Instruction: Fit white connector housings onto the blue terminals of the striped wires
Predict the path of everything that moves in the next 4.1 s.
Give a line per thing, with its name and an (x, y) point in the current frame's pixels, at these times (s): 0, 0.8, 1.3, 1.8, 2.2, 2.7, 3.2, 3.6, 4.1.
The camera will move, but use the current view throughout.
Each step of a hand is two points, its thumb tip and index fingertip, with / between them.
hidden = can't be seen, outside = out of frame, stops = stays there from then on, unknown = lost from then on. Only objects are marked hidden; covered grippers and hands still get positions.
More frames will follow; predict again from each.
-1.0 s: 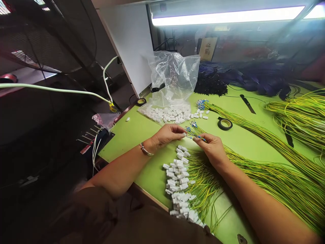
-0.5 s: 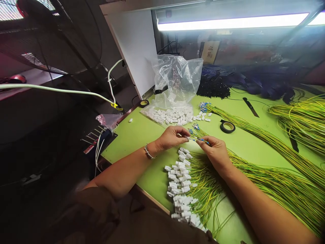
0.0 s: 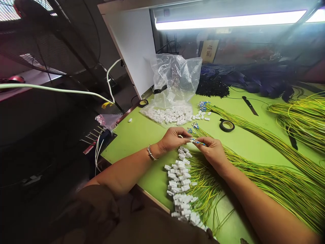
white connector housing: (191, 140) (192, 142) (192, 142) (193, 143) (192, 143) (182, 160) hidden hidden hidden
green-yellow wire with blue terminal: (197, 142) (197, 143) (197, 144) (198, 144) (197, 144) (191, 159) hidden hidden hidden
left hand: (193, 140)/(192, 138) (192, 143)/(192, 145) (195, 144)/(193, 143) (195, 146)/(191, 146) (193, 146)/(191, 146) (179, 159)/(182, 160) (166, 123)/(168, 122) (184, 131)/(185, 132) (191, 134)/(187, 138)
right hand: (194, 143)/(193, 143) (193, 145)/(196, 149) (194, 144)/(195, 149) (191, 144)/(198, 150) (191, 144)/(197, 150) (195, 140)/(196, 144) stops

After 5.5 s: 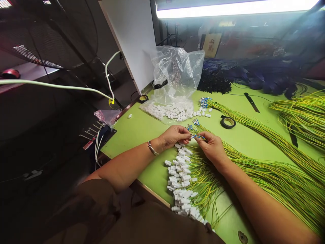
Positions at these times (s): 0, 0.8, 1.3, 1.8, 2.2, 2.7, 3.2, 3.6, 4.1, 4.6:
white connector housing: (192, 137) (193, 138) (193, 138) (180, 144) hidden hidden hidden hidden hidden hidden
white connector housing: hidden hidden hidden hidden hidden (190, 134) (191, 133) (191, 135) (194, 137) (190, 145)
green-yellow wire with blue terminal: (197, 137) (198, 139) (197, 139) (189, 146) hidden hidden hidden hidden hidden hidden
green-yellow wire with blue terminal: hidden hidden hidden (201, 133) (199, 135) (198, 135) (198, 135) (197, 138) (198, 139) (197, 148)
left hand: (195, 136)/(190, 136) (196, 137)/(191, 137) (197, 139)/(192, 138) (186, 135)/(185, 137) (173, 119)/(175, 119) (192, 136)/(192, 132) (192, 132)/(191, 131) (193, 138)/(193, 131) (196, 140)/(193, 135) (189, 149)/(189, 149)

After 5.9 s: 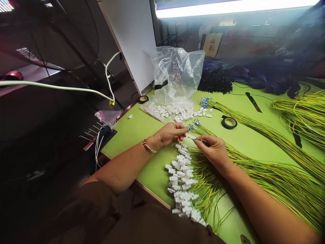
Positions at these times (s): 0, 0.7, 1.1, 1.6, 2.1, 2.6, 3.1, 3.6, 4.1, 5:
white connector housing: (187, 134) (190, 136) (191, 138) (192, 139) (191, 140) (185, 156) hidden hidden hidden hidden
green-yellow wire with blue terminal: (196, 140) (196, 140) (197, 141) (197, 142) (196, 145) (194, 156) hidden hidden hidden hidden
left hand: (191, 131)/(187, 133) (194, 132)/(189, 136) (195, 135)/(190, 138) (195, 136)/(190, 139) (196, 137)/(190, 141) (185, 153)/(183, 153) (180, 123)/(184, 122) (179, 124)/(185, 121) (193, 134)/(192, 132) (196, 141)/(194, 137)
right hand: (195, 141)/(194, 144) (196, 142)/(194, 143) (197, 142)/(195, 143) (195, 142)/(195, 145) (195, 145)/(193, 147) (197, 136)/(196, 137) (199, 138)/(193, 133) (198, 138)/(197, 138) (197, 138)/(198, 143) (200, 142)/(201, 146)

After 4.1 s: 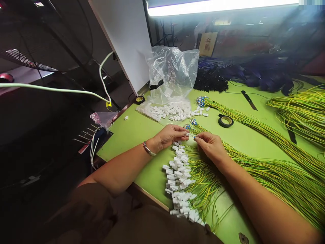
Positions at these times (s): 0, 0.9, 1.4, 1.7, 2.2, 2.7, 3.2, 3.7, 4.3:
clear plastic bag: (171, 81) (171, 81) (171, 81) (171, 81) (171, 81) (177, 76) (197, 63) (219, 54) (194, 59)
heap of loose white connector housings: (170, 112) (170, 112) (170, 112) (170, 112) (170, 112) (170, 110) (174, 105) (176, 117) (178, 120)
white connector housing: (188, 134) (192, 138) (191, 140) (192, 142) (176, 144) hidden hidden hidden hidden
green-yellow wire with blue terminal: (195, 137) (197, 140) (195, 142) (196, 143) (188, 144) hidden hidden hidden hidden
left hand: (190, 134)/(188, 132) (193, 141)/(191, 137) (192, 141)/(190, 137) (194, 144)/(192, 141) (171, 113)/(172, 112) (153, 90)/(155, 92) (167, 62)/(169, 62) (179, 77)/(181, 71) (152, 89)/(148, 84)
right hand: (194, 138)/(195, 143) (196, 141)/(198, 146) (193, 142)/(196, 147) (193, 144)/(195, 149) (199, 136)/(198, 141) (194, 113)/(195, 114) (209, 73)/(208, 76) (211, 74)/(210, 75) (196, 69)/(200, 67)

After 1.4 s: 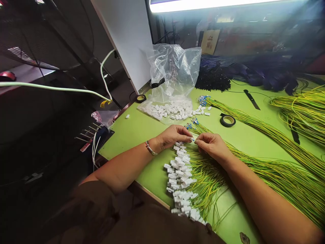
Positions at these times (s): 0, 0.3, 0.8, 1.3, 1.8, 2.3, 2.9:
clear plastic bag: (173, 79) (173, 79) (173, 79) (179, 75) (199, 61) (223, 52) (197, 57)
heap of loose white connector housings: (172, 110) (172, 110) (172, 110) (172, 109) (176, 105) (178, 116) (180, 119)
white connector housing: (193, 139) (194, 141) (178, 143) hidden hidden hidden hidden
green-yellow wire with blue terminal: (197, 141) (197, 143) (189, 143) hidden hidden hidden hidden
left hand: (194, 140)/(191, 137) (196, 143)/(193, 140) (173, 112)/(173, 112) (155, 89)/(156, 91) (170, 61)/(171, 61) (181, 75)/(183, 70) (154, 87)/(150, 83)
right hand: (195, 142)/(197, 147) (194, 143)/(196, 148) (201, 136)/(200, 140) (196, 113)/(197, 113) (212, 71)/(211, 74) (214, 73)/(212, 74) (199, 68)/(203, 65)

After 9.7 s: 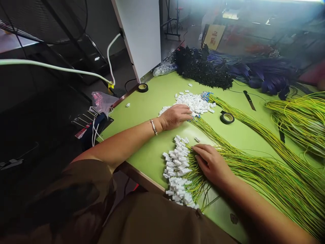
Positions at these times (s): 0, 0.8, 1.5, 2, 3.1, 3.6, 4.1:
white connector housing: (197, 140) (198, 138) (181, 115) (185, 123) (187, 127) (191, 131) (191, 132)
green-yellow wire with blue terminal: hidden hidden (189, 123) (195, 129) (195, 131) (194, 133) (194, 133)
left hand: (189, 119)/(194, 121) (200, 142)/(202, 142) (180, 117)/(182, 113) (186, 123)/(187, 122) (190, 129)/(188, 125) (191, 133)/(192, 131) (193, 133)/(191, 131)
right hand: (198, 155)/(191, 148) (213, 130)/(208, 129) (189, 126)/(187, 126) (196, 129)/(195, 132) (197, 131)/(196, 135) (195, 134)/(195, 139) (192, 134)/(193, 138)

